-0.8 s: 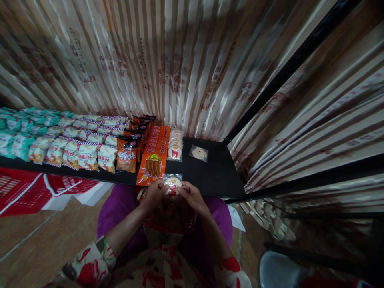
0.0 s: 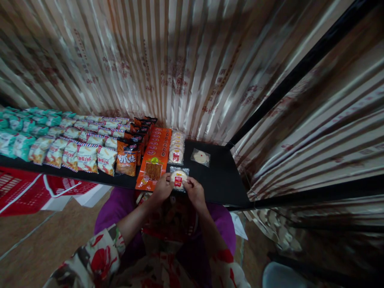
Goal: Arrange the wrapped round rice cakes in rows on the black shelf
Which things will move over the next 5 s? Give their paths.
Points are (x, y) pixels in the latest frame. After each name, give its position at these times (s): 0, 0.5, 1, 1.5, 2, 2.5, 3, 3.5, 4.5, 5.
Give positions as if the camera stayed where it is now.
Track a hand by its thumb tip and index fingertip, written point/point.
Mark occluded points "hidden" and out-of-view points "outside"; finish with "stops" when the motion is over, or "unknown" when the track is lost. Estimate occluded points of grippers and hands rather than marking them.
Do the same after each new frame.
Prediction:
wrapped round rice cake with red label: (178, 178) (177, 170) (176, 164) (176, 162) stops
left hand: (172, 184)/(172, 175) (173, 180)/(175, 172) (175, 178)/(178, 171) (176, 175)/(179, 169) (178, 177)/(181, 171) (176, 180)/(178, 173) (176, 182)/(179, 175) (180, 198)/(185, 192) (149, 215)/(153, 207) (152, 213)/(156, 209)
right hand: (184, 181)/(183, 179) (182, 172)/(183, 171) (180, 165)/(181, 164) (181, 163)/(181, 162) (181, 162)/(182, 161) (181, 162)/(182, 162) (187, 166)/(185, 162) (187, 176)/(184, 172) (160, 220)/(159, 217) (164, 215)/(162, 214)

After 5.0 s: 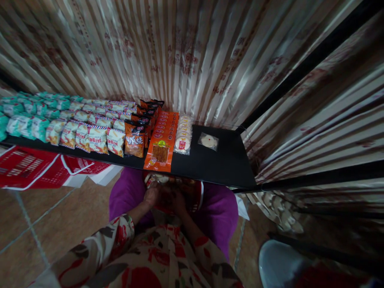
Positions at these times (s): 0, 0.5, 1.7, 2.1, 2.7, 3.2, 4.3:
wrapped round rice cake with red label: hidden (173, 193) (182, 188) (184, 185) (194, 180) (203, 156) (209, 137)
left hand: (160, 191)/(163, 188) (163, 190)/(166, 188) (178, 190)/(175, 187) (178, 189)/(177, 187) (190, 177)/(189, 174) (196, 153)/(195, 151) (203, 136)/(201, 129)
right hand: (171, 194)/(169, 193) (180, 192)/(178, 189) unknown

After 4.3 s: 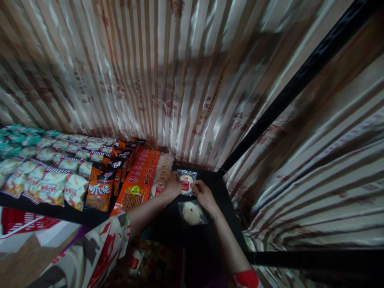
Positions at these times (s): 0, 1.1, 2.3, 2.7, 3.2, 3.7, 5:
wrapped round rice cake with red label: (186, 183) (181, 166) (179, 164) stops
wrapped round rice cake with red label: (192, 213) (192, 213) (192, 213) (192, 213) (192, 213) (195, 216) (179, 250)
left hand: (179, 181)/(178, 172) (186, 182)/(183, 169) (184, 179)/(180, 169) (184, 178)/(180, 168) (191, 191)/(191, 180) (195, 220)/(195, 205) (176, 260)/(182, 243)
right hand: (192, 184)/(191, 185) (186, 166)/(185, 166) (183, 165)/(183, 165) (183, 166)/(185, 164) (191, 176)/(190, 173) (200, 193)/(197, 189) (186, 239)/(185, 230)

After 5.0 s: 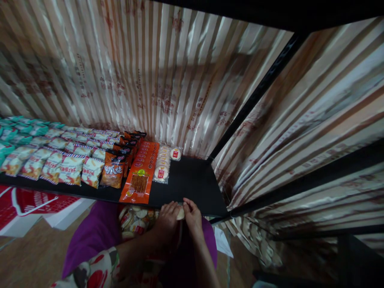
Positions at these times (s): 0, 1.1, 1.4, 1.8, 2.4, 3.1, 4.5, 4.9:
wrapped round rice cake with red label: (179, 213) (169, 208) (166, 210) (167, 208) (169, 201) (169, 202) (179, 195) (181, 189)
left hand: (178, 217)/(181, 207) (170, 211)/(171, 208) (167, 213)/(169, 210) (165, 202)/(167, 200) (167, 199)/(168, 196) (170, 197)/(168, 196) unknown
right hand: (185, 203)/(183, 200) (177, 200)/(176, 197) (169, 205)/(170, 202) (171, 204)/(173, 208) (174, 204)/(175, 212) (174, 208)/(180, 202) (182, 198)/(182, 197) (185, 191)/(186, 190)

